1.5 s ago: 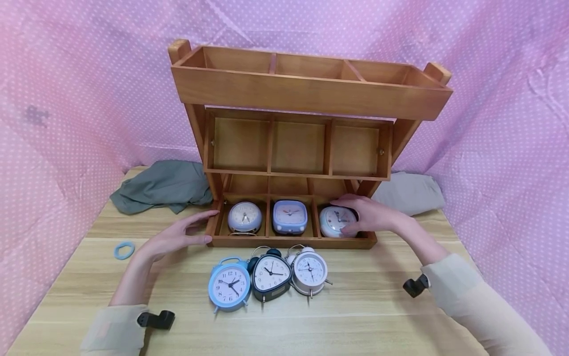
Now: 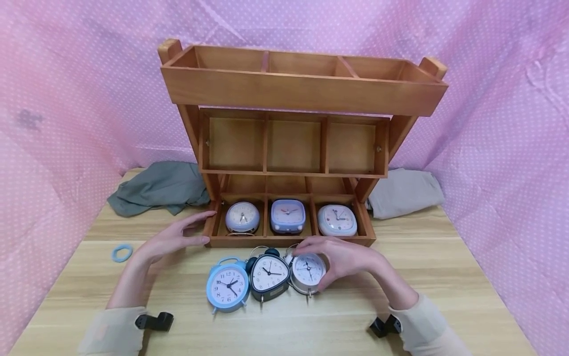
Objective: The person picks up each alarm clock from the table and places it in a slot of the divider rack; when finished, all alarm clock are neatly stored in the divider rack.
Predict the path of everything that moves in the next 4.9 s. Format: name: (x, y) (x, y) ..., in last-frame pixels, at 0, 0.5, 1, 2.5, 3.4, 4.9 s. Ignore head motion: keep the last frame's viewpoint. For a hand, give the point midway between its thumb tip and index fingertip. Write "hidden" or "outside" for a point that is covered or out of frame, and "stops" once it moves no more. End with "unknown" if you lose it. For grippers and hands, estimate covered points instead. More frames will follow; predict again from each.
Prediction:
white round twin-bell alarm clock: (308, 269) (308, 270) (308, 270) (332, 224) (352, 177) (359, 153)
right hand: (302, 277) (301, 277) (302, 277) (328, 232) (350, 182) (357, 155)

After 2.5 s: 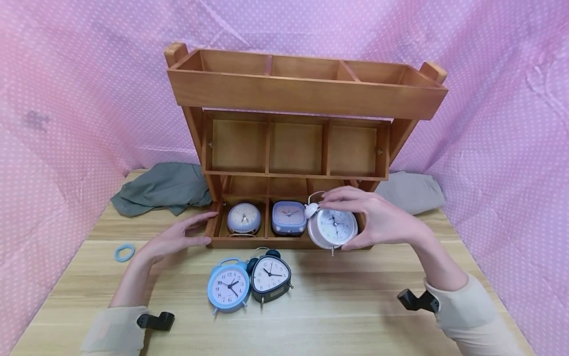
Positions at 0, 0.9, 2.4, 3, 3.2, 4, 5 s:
white round twin-bell alarm clock: (333, 225) (353, 179) (360, 155) stops
right hand: (329, 233) (352, 184) (358, 157) stops

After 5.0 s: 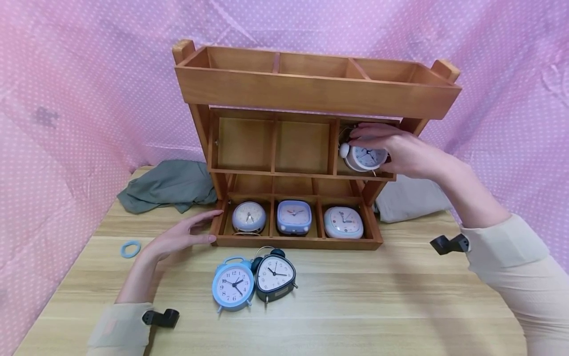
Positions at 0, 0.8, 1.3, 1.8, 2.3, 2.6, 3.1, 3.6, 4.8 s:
right hand: (368, 153) (369, 151) (349, 174) (292, 221) (273, 245) (268, 263) (267, 275) (267, 278) (271, 280)

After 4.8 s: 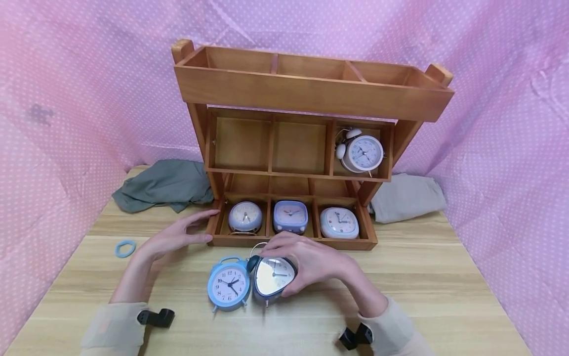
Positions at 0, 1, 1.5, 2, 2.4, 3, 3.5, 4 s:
dark teal triangular twin-bell alarm clock: (274, 276) (309, 182) (310, 159) (309, 152) (309, 153) (305, 149) stops
right hand: (267, 279) (304, 187) (305, 161) (305, 152) (306, 154) (303, 149) stops

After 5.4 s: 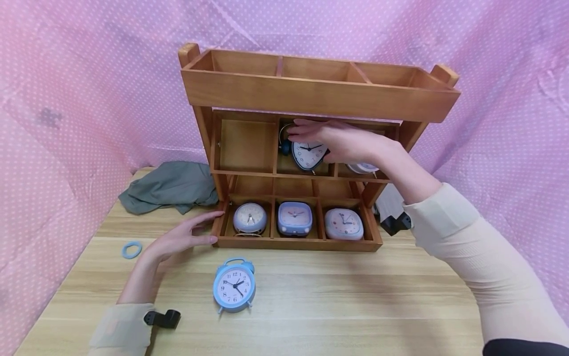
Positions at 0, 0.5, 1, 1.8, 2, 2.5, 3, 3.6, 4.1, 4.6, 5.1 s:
right hand: (306, 150) (310, 146) (309, 141) (284, 201) (265, 215) (236, 247) (224, 275) (226, 286) (228, 289) stops

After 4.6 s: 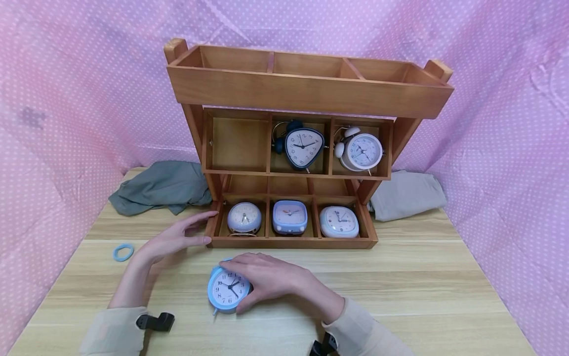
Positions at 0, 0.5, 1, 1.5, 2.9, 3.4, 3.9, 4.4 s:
light blue round twin-bell alarm clock: (229, 288) (228, 291) (227, 283) (235, 245) (241, 150) stops
right hand: (223, 290) (223, 293) (223, 286) (230, 250) (237, 150) stops

